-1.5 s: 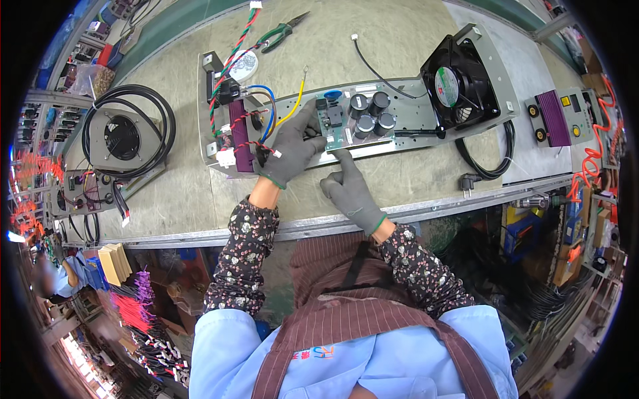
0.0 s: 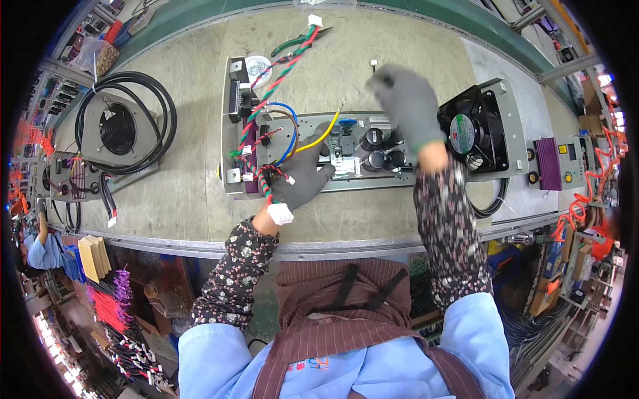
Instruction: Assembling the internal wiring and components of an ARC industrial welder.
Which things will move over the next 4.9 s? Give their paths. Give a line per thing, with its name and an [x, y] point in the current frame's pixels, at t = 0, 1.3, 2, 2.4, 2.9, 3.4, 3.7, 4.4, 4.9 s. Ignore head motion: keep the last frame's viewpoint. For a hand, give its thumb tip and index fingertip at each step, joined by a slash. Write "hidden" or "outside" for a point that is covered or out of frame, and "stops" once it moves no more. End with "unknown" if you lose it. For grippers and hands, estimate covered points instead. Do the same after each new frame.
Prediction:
small round dish of screws: [257, 71] [257, 71] [257, 71] [257, 71] [257, 71] [220, 106] [197, 132] [311, 252] [385, 223]
pneumatic screwdriver: hidden hidden hidden hidden hidden hidden hidden [540, 273] [494, 289]
thin black fan lead with white plug: [377, 76] hidden hidden hidden [411, 142] stops
left hand: [327, 168]/[325, 124] [340, 160]/[330, 150] [336, 162]/[330, 153] [335, 165]/[330, 154] [211, 118]/[213, 103] [260, 79]/[243, 66] [206, 172]/[178, 145] [321, 261]/[299, 224] [388, 240]/[386, 200]
right hand: [371, 91]/[377, 88] [370, 109]/[374, 105] [368, 113]/[372, 109] [365, 118]/[369, 113] [409, 125]/[416, 107] [503, 256]/[509, 247] [499, 234]/[506, 228] [550, 274]/[547, 260] [437, 267]/[460, 257]

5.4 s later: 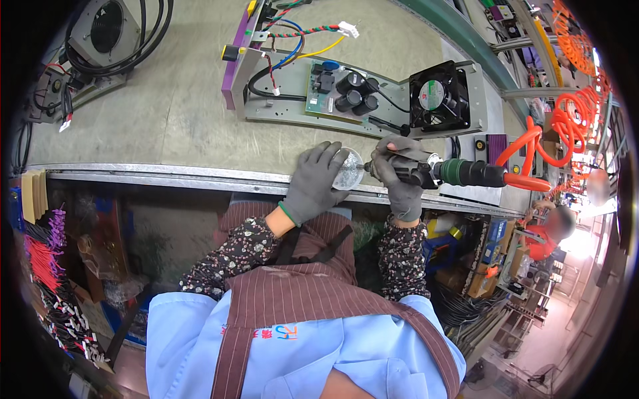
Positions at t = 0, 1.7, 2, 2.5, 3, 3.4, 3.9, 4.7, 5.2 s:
pneumatic screwdriver: [429, 172] [446, 104] [440, 174] [426, 172] [418, 179] [420, 173] [391, 4] [470, 110] [429, 162]
right hand: [376, 161]/[390, 144] [394, 94]/[414, 79] [388, 154]/[408, 139] [373, 162]/[389, 146] [367, 163]/[384, 147] [366, 157]/[385, 139] [334, 8]/outside [401, 89]/[425, 72] [378, 149]/[397, 132]

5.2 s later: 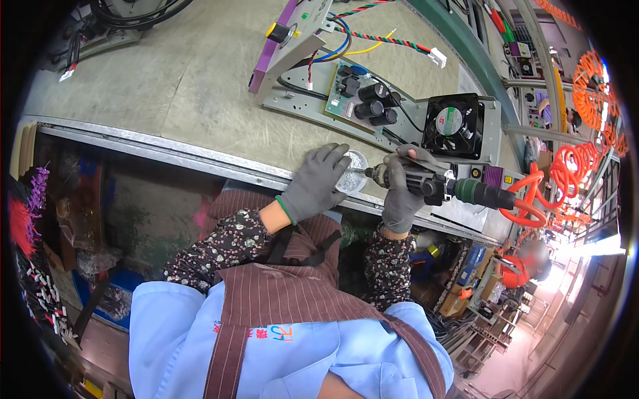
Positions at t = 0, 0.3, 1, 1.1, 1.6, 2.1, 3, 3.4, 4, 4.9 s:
pneumatic screwdriver: [437, 186] [431, 187] [440, 185] [458, 168] [430, 86] [441, 105] [434, 180] [434, 180] [423, 192] [491, 188]
right hand: [390, 163]/[412, 150] [383, 166]/[405, 152] [391, 158]/[413, 146] [400, 139]/[425, 126] [360, 73]/[386, 57] [374, 83]/[402, 68] [385, 160]/[407, 148] [383, 161]/[404, 148] [380, 168]/[402, 156] [528, 195]/[527, 181]

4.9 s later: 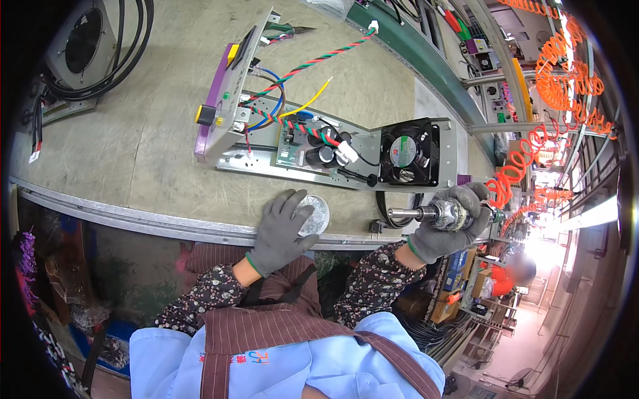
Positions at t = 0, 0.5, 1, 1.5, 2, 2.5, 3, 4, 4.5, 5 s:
pneumatic screwdriver: [451, 213] [433, 234] [428, 260] [426, 264] [424, 289] [414, 260] [411, 259] [393, 241] [377, 236] [430, 235]
left hand: [314, 236]/[313, 206] [348, 232]/[352, 224] [331, 234]/[332, 227] [328, 239]/[331, 236] [318, 233]/[322, 232] [314, 240]/[324, 235] [313, 244]/[319, 239] [288, 224]/[295, 214] [291, 227]/[296, 213] [293, 233]/[299, 214]
right hand: [491, 214]/[490, 200] [471, 235]/[474, 218] [452, 264]/[469, 244] [451, 272]/[467, 251] [413, 293]/[443, 274] [439, 265]/[449, 246] [435, 262]/[444, 244] [343, 224]/[364, 211] [321, 220]/[340, 203] [369, 200]/[393, 186]

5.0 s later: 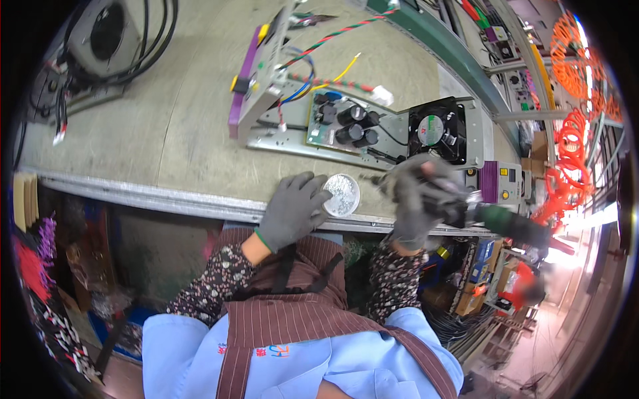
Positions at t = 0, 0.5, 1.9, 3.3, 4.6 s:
pneumatic screwdriver: [461, 209] [450, 90] [461, 246] [449, 241] hidden
left hand: [323, 214]/[329, 195] [323, 222]/[329, 198] [328, 210]/[337, 168] [455, 155]/[457, 127] [32, 230]/[33, 229]
right hand: [400, 175]/[423, 160] [408, 76]/[424, 69] [455, 238]/[459, 240] [407, 208]/[415, 205] [270, 191]/[271, 185]

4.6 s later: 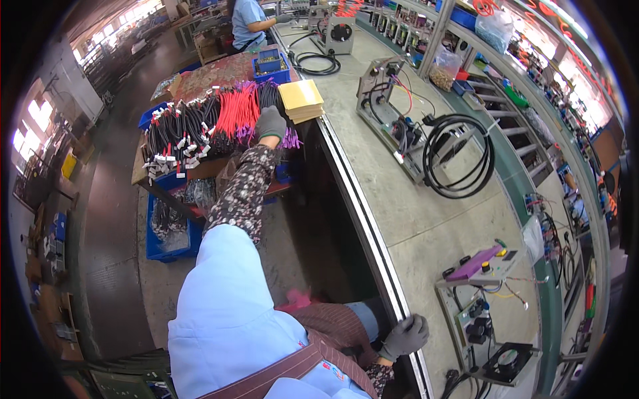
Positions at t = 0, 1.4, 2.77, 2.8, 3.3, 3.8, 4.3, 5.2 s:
red and black jumper wires: hidden [207, 98] hidden hidden [188, 132] [189, 128] [154, 129] [427, 306]
black sleeved cable with white connector: hidden hidden hidden hidden [198, 181] [196, 172] [182, 161] [465, 338]
left hand: [278, 114]/[277, 114] [206, 110]/[202, 113] [150, 94]/[146, 101] [155, 99]/[151, 106] [186, 151]/[173, 152] [184, 150]/[174, 152] [159, 139]/[157, 134] [430, 326]/[431, 324]
right hand: [412, 318]/[416, 316] [415, 317]/[419, 317] [411, 319]/[416, 316] [411, 319]/[416, 316] [414, 321]/[417, 318] [413, 322]/[418, 317] [414, 321]/[419, 315] [460, 339]/[469, 331]

